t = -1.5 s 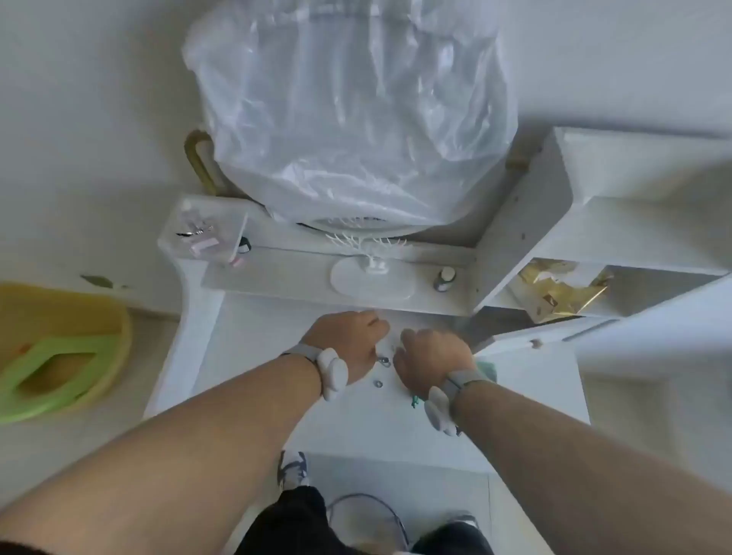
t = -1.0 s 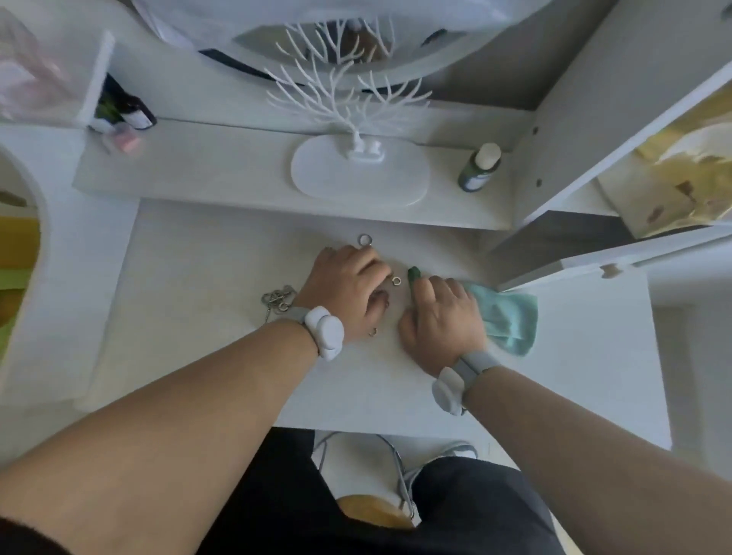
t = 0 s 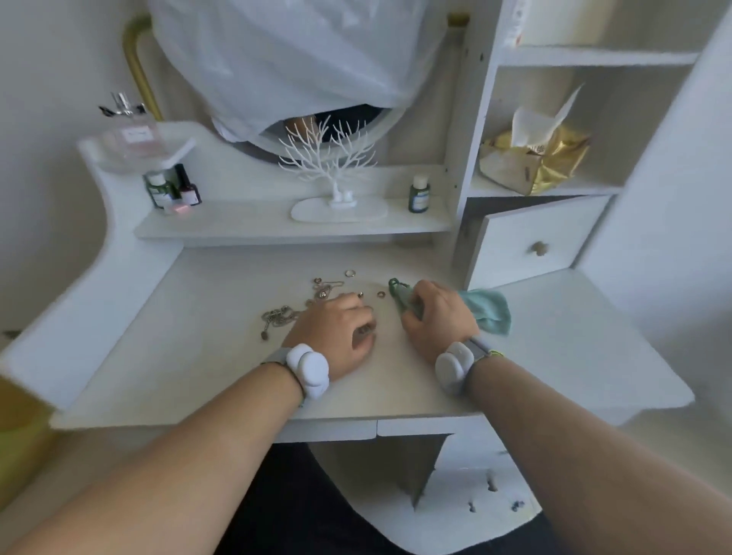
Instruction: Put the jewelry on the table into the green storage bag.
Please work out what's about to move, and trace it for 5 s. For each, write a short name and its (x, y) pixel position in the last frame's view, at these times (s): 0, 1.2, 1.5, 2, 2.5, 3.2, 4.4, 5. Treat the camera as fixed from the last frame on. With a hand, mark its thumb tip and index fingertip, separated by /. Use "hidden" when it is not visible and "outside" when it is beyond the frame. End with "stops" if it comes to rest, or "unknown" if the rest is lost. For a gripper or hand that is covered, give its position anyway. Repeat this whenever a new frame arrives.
green drawstring storage bag: (471, 307) (453, 309) stops
thin silver necklace: hidden hidden hidden hidden (340, 308) (340, 308) (340, 308) (362, 312)
left hand: (370, 333)/(369, 333) (368, 295)/(380, 281) (381, 293)/(388, 296) (379, 296)/(385, 278) (408, 306)/(406, 293) (359, 289)/(360, 301) (415, 305)/(412, 315) (364, 310)/(367, 303)
right hand: (412, 311)/(417, 309) (429, 301)/(425, 308) stops

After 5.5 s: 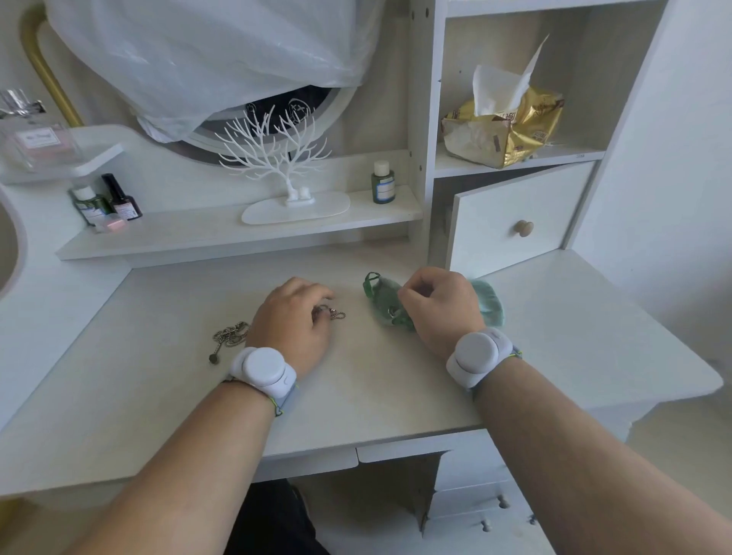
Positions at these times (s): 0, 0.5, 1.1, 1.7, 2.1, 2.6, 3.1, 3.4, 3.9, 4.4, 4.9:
thin silver necklace: (324, 310) (327, 320) (312, 296) (319, 314) (318, 298) (333, 280) (384, 237) (418, 230) (438, 252) hidden hidden
left hand: (322, 310)/(333, 298) (316, 324)/(321, 323) (301, 238)/(310, 246) (304, 313)/(332, 301) (304, 293)/(317, 294) (370, 234)/(336, 229) (423, 178)/(379, 179) (438, 158)/(390, 163) (444, 200)/(411, 210) (410, 259)/(429, 264) (345, 277)/(364, 277)
right hand: (409, 292)/(402, 300) (408, 294)/(402, 303) (408, 294)/(402, 303) (407, 293)/(402, 302) (407, 293)/(402, 303) (406, 294)/(401, 304) (414, 282)/(410, 291) (421, 275)/(421, 285) (432, 269)/(433, 277) stops

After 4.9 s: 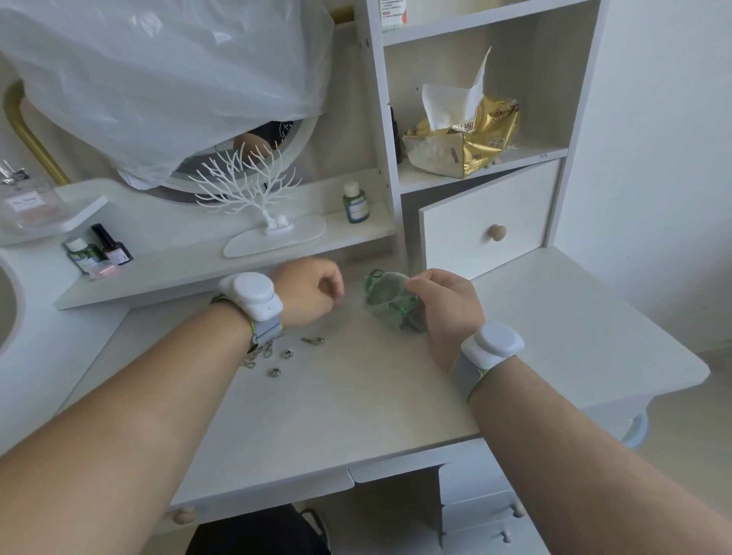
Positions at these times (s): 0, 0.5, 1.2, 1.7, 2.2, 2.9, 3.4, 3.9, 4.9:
left hand: (324, 299)/(342, 297) (319, 341)/(329, 337) (325, 304)/(333, 301) (297, 360)/(301, 345) (364, 317)/(360, 312) (279, 374)/(283, 360) (294, 379)/(297, 370) (358, 308)/(364, 296) (287, 333)/(292, 318)
right hand: (403, 283)/(405, 293) (401, 286)/(403, 296) (395, 294)/(395, 304) (395, 295)/(395, 305) (395, 296)/(394, 307) (393, 295)/(394, 305) (396, 296)/(395, 304) (394, 298)/(391, 306) (391, 298)/(387, 306)

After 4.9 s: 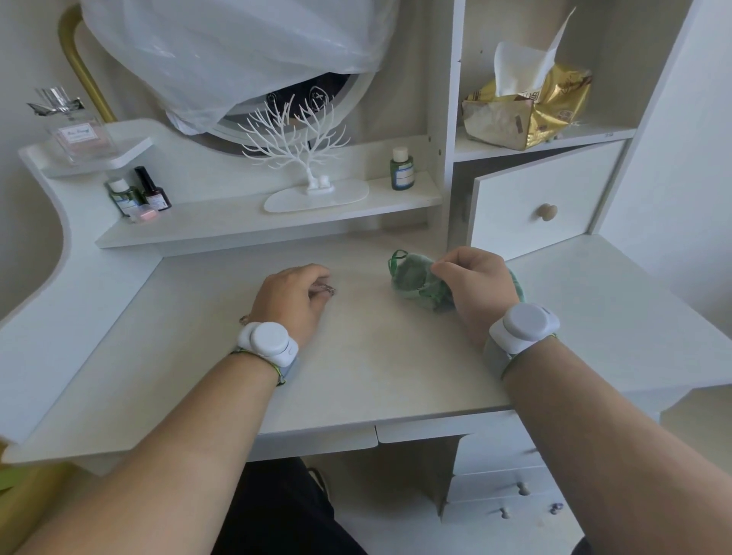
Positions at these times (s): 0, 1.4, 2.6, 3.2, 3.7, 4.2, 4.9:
short silver chain: (326, 288) (344, 281) (423, 265) hidden hidden hidden hidden
long silver pendant necklace: (245, 319) (245, 319) (245, 319) (245, 319) (245, 319) (278, 326) (299, 309)
left hand: (324, 292)/(329, 278) (327, 250)/(345, 250) (422, 241)/(438, 245) (418, 273)/(425, 263) (316, 275)/(320, 269) (288, 318)/(287, 311) (300, 251)/(298, 251)
right hand: (434, 267)/(429, 275) (435, 264)/(433, 275) (442, 261)/(439, 269) (444, 259)/(446, 272) (430, 273)/(425, 283) stops

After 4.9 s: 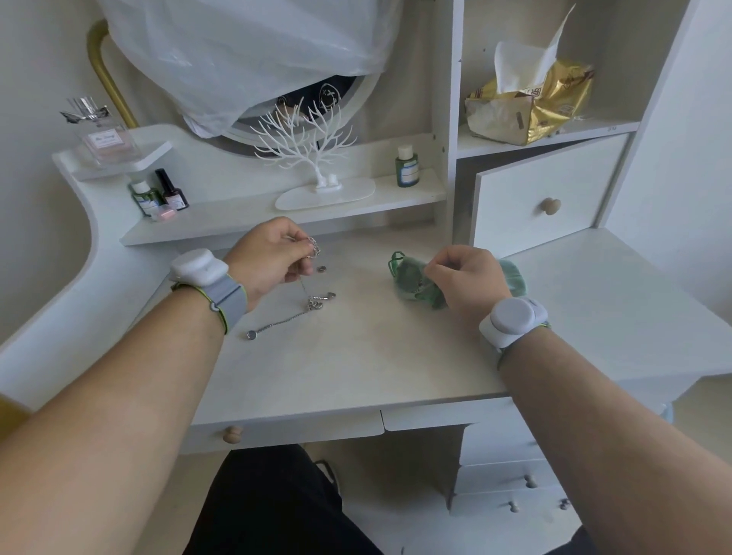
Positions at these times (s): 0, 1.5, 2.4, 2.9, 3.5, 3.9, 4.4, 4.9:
long silver pendant necklace: (305, 295) (306, 305) (371, 247) (389, 292) (384, 296) (400, 296) (412, 292) (416, 288)
left hand: (309, 246)/(307, 246) (312, 255)/(310, 255) (361, 188)/(358, 185) (397, 287)/(395, 277) (393, 310)/(381, 287) (386, 301)/(387, 301) (422, 268)/(423, 263) (418, 306)/(399, 298)

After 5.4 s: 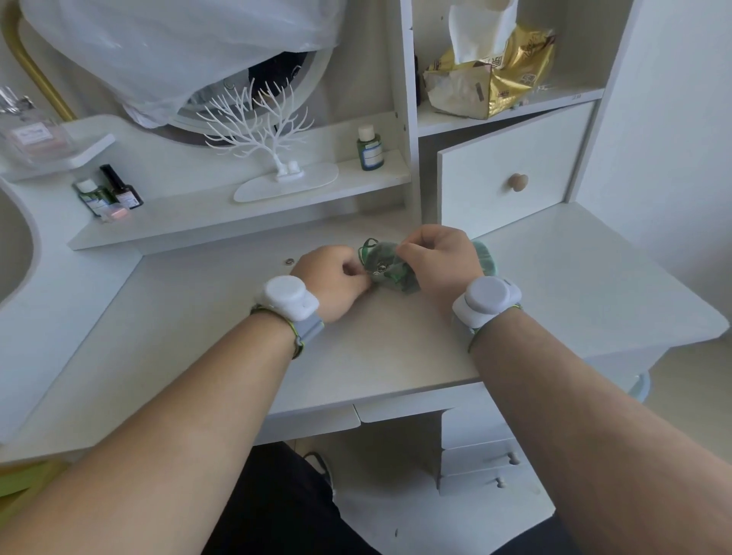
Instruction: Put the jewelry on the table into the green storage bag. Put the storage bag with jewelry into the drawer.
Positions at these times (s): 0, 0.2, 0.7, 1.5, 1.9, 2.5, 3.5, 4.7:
left hand: (369, 276)/(359, 281) (364, 263)/(358, 265) (320, 245)/(324, 243) (296, 307)/(297, 302) (372, 259)/(372, 252) (272, 264)/(275, 249) (377, 261)/(371, 254) (365, 237)/(365, 241)
right hand: (402, 250)/(399, 258) (401, 250)/(396, 260) (400, 248)/(397, 258) (397, 249)/(393, 259) (398, 251)/(395, 260) (394, 250)/(393, 260) (396, 251)/(393, 260) (395, 278)/(407, 295)

